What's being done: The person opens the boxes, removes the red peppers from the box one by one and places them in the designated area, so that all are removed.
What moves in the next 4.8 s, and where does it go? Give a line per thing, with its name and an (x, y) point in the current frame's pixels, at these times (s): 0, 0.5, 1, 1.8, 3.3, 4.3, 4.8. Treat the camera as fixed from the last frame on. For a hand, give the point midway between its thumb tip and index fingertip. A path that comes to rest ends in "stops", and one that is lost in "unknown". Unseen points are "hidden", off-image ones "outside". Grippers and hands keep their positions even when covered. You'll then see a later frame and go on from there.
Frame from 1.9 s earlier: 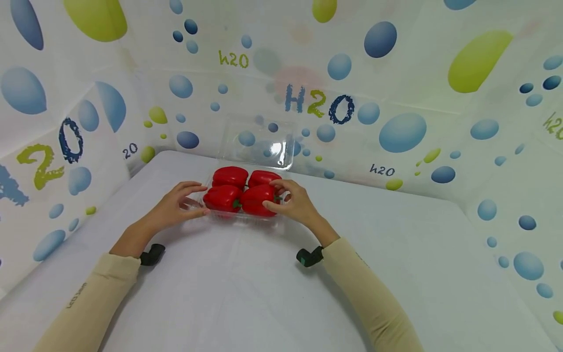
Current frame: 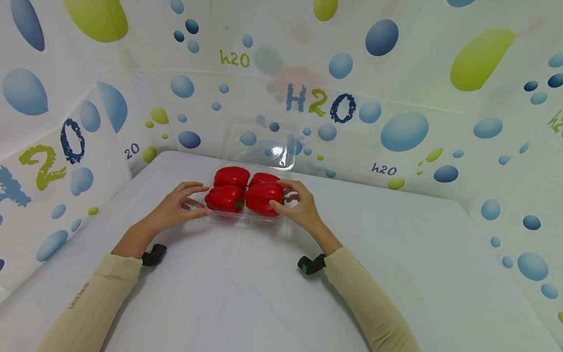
red bell pepper: (264, 199) (268, 195) (274, 190) (285, 188) (302, 186) (306, 186) (308, 187)
right hand: (268, 192) (274, 189) (281, 186) (290, 183) (307, 181) (312, 182) (313, 182)

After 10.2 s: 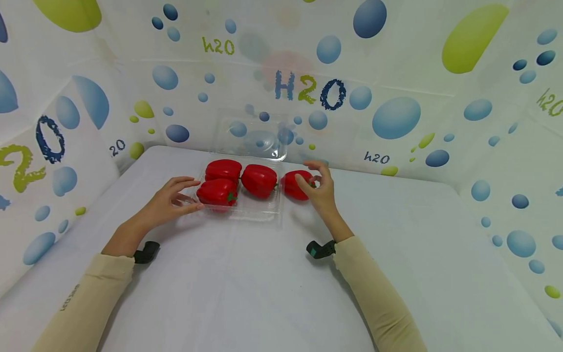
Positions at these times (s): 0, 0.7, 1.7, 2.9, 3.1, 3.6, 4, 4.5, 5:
right hand: (294, 170) (286, 173) (275, 182) (264, 184) (263, 184) (260, 183) (259, 183) (256, 185) (254, 187)

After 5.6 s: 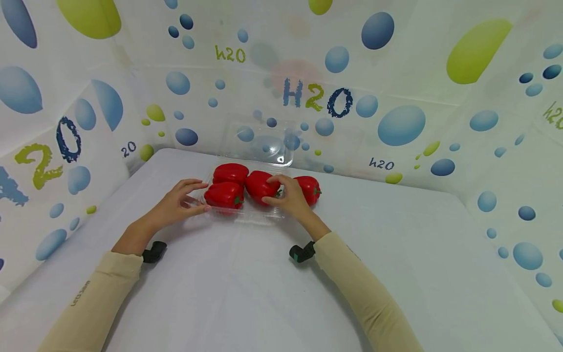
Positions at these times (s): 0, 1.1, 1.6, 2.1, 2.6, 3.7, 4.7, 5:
red bell pepper: (262, 188) (262, 189) (263, 189) (262, 188) (263, 188) (271, 184) (282, 185) (287, 186)
right hand: (258, 190) (258, 192) (259, 191) (260, 190) (262, 191) (271, 188) (283, 189) (288, 190)

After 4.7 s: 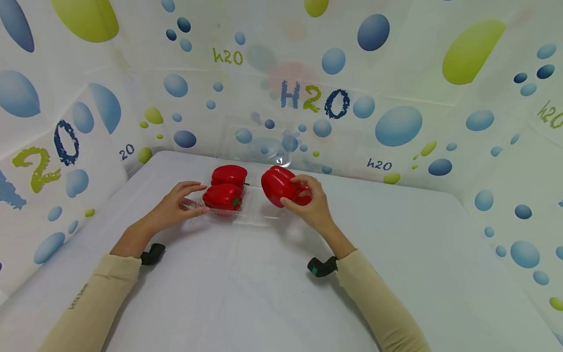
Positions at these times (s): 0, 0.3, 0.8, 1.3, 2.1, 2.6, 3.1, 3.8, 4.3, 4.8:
red bell pepper: (280, 186) (285, 187) (295, 190) (304, 193) (314, 197) (320, 199) (326, 200) (330, 203) (333, 204) (334, 206)
right hand: (281, 190) (286, 191) (295, 194) (304, 197) (313, 200) (319, 202) (325, 204) (329, 206) (332, 206) (333, 207)

